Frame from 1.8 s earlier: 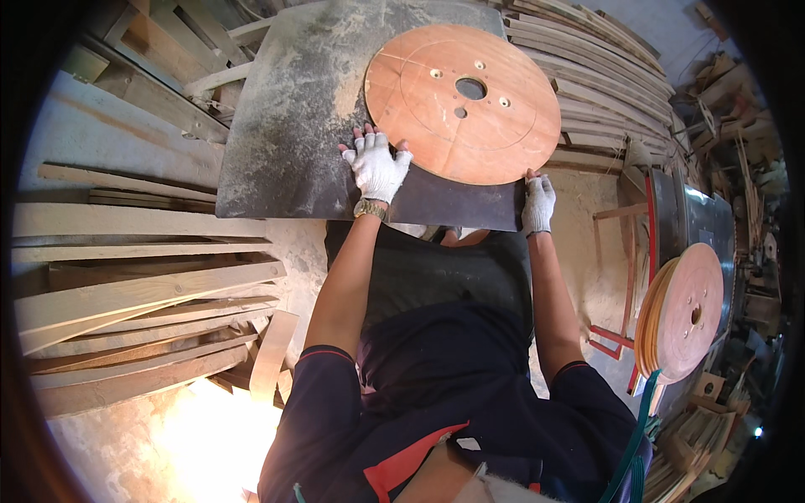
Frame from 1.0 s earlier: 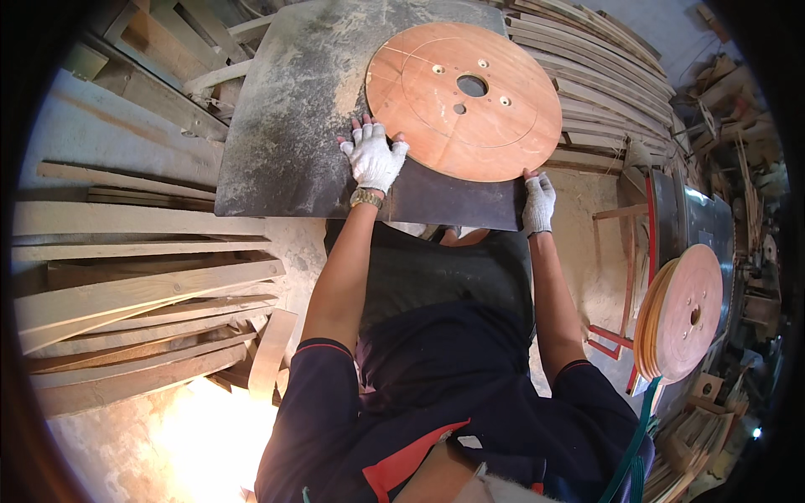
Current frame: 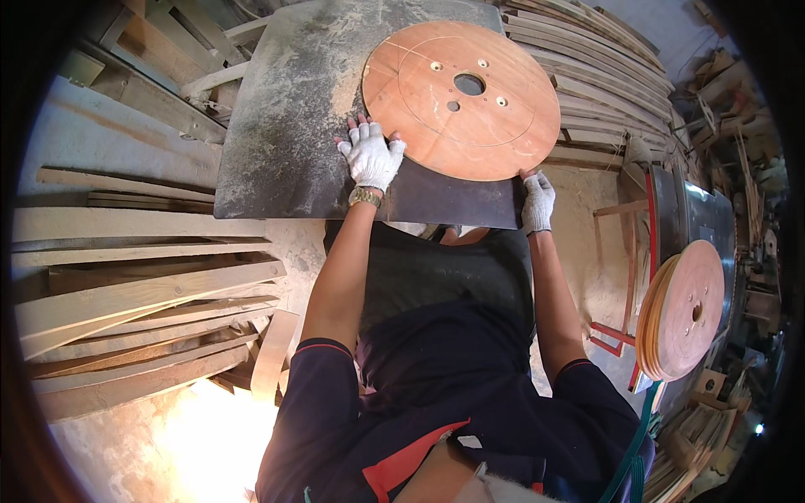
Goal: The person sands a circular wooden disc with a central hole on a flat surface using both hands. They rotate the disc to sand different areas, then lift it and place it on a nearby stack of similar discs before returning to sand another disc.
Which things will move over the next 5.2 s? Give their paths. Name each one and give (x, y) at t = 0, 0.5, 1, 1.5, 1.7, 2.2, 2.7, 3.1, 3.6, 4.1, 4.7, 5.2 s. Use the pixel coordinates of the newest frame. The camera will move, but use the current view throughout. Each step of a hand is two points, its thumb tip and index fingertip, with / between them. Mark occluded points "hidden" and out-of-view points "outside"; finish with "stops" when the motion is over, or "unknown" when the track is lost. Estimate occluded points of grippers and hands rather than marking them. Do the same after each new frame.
right hand: (525, 169)/(525, 177) (527, 169)/(527, 171) (538, 159)/(534, 162) (533, 160)/(531, 165) stops

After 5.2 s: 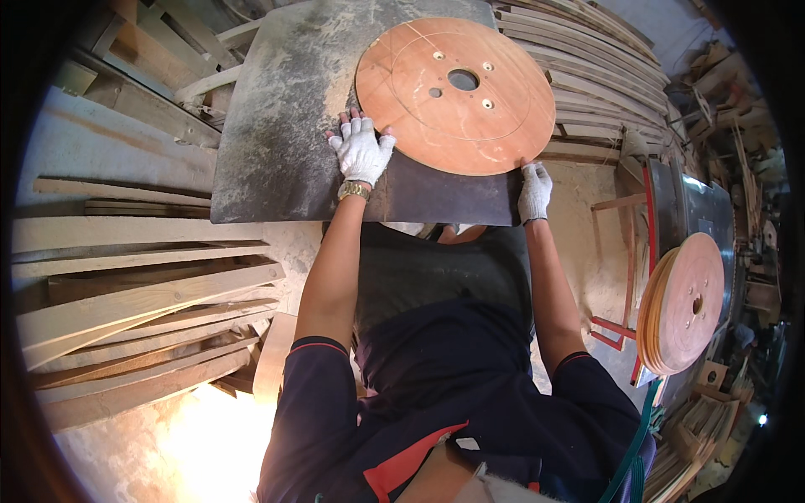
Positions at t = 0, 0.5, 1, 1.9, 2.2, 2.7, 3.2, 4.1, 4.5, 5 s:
left hand: (389, 131)/(364, 118) (391, 133)/(365, 120) (386, 129)/(363, 116) (387, 129)/(363, 117) (391, 131)/(365, 119) (388, 129)/(362, 116) (389, 130)/(361, 116) (390, 129)/(360, 113) (392, 127)/(365, 108) (448, 145)/(437, 119)

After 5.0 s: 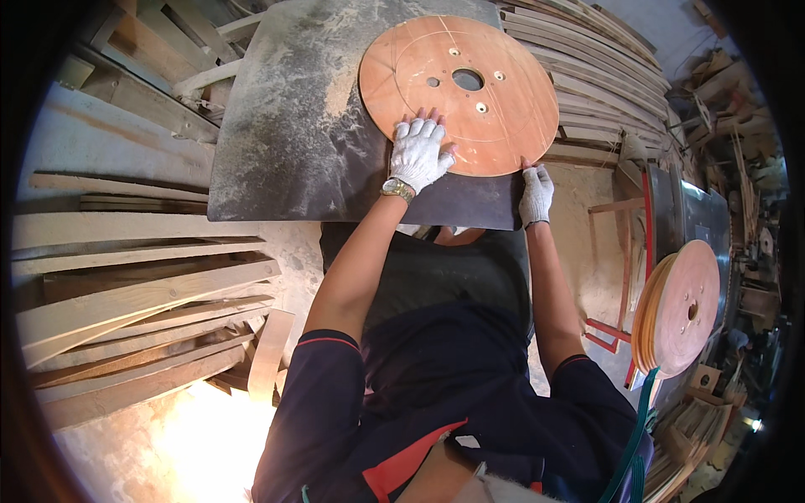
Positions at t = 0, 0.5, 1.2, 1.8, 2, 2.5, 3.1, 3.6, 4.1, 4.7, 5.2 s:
left hand: (451, 147)/(441, 120) (447, 142)/(439, 118) (444, 140)/(436, 117) (436, 137)/(420, 116) (408, 130)/(373, 119) (443, 159)/(428, 119) (454, 171)/(438, 122) (446, 174)/(433, 124) stops
right hand: (525, 159)/(525, 165) (525, 157)/(524, 164) (522, 157)/(522, 164) (531, 152)/(527, 153) (539, 140)/(535, 138) (530, 118)/(524, 116) (539, 119)/(532, 116) (536, 125)/(531, 120) stops

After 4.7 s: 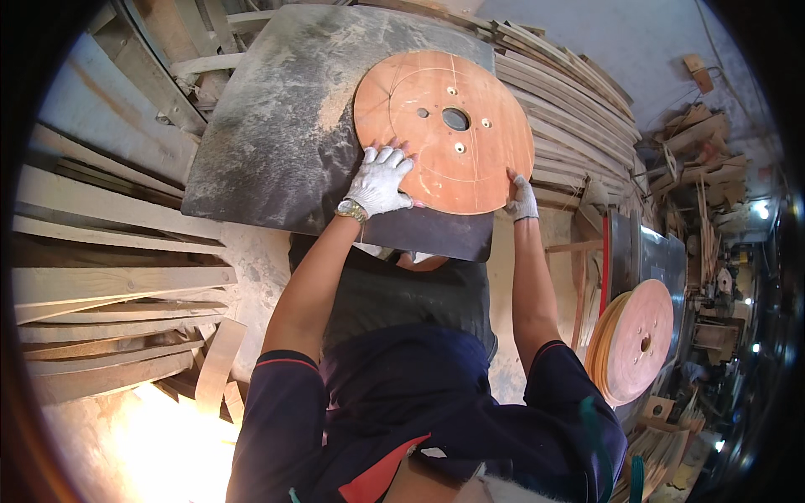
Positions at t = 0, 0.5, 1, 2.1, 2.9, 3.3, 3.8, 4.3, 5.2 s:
plywood disc with central hole: (448, 130) (444, 129) (445, 128) (448, 127) (447, 138) (445, 135) (444, 136) (444, 141) (443, 160)
right hand: (508, 169)/(504, 164) (505, 168)/(502, 162) (506, 166)/(502, 162) (506, 169)/(502, 164) (510, 176)/(510, 174) (510, 175)/(509, 174) (507, 181)/(507, 178) (506, 188)/(506, 187) (511, 204)/(510, 198)

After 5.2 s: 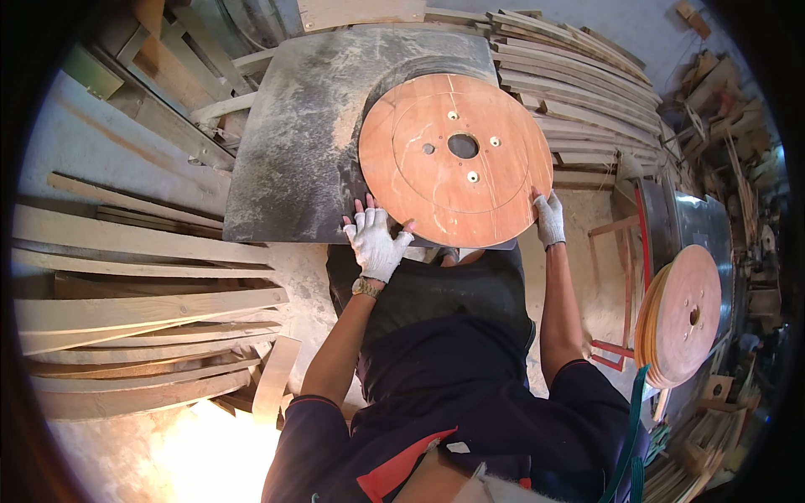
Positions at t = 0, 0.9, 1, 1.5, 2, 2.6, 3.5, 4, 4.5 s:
plywood disc with central hole: (458, 157) (456, 169) (457, 171) (458, 184) (458, 200) (454, 192) (585, 291) (539, 329) (642, 323)
plywood ring: hidden hidden hidden hidden (458, 204) (469, 205) (491, 213) (487, 211) (484, 209)
left hand: (414, 224)/(381, 208) (386, 202)/(355, 185) (388, 205)/(358, 188) (390, 228)/(361, 210) (368, 252)/(365, 249) (384, 249)/(404, 244) (422, 254)/(432, 244) (423, 245)/(433, 235) (411, 242)/(430, 238)
right hand: (534, 189)/(533, 184) (535, 202)/(534, 196) (536, 202)/(536, 197) (539, 212)/(539, 206) (557, 224)/(548, 232) (533, 231)/(521, 223) (607, 334)/(598, 330) (544, 353)/(536, 350) (630, 371)/(626, 364)

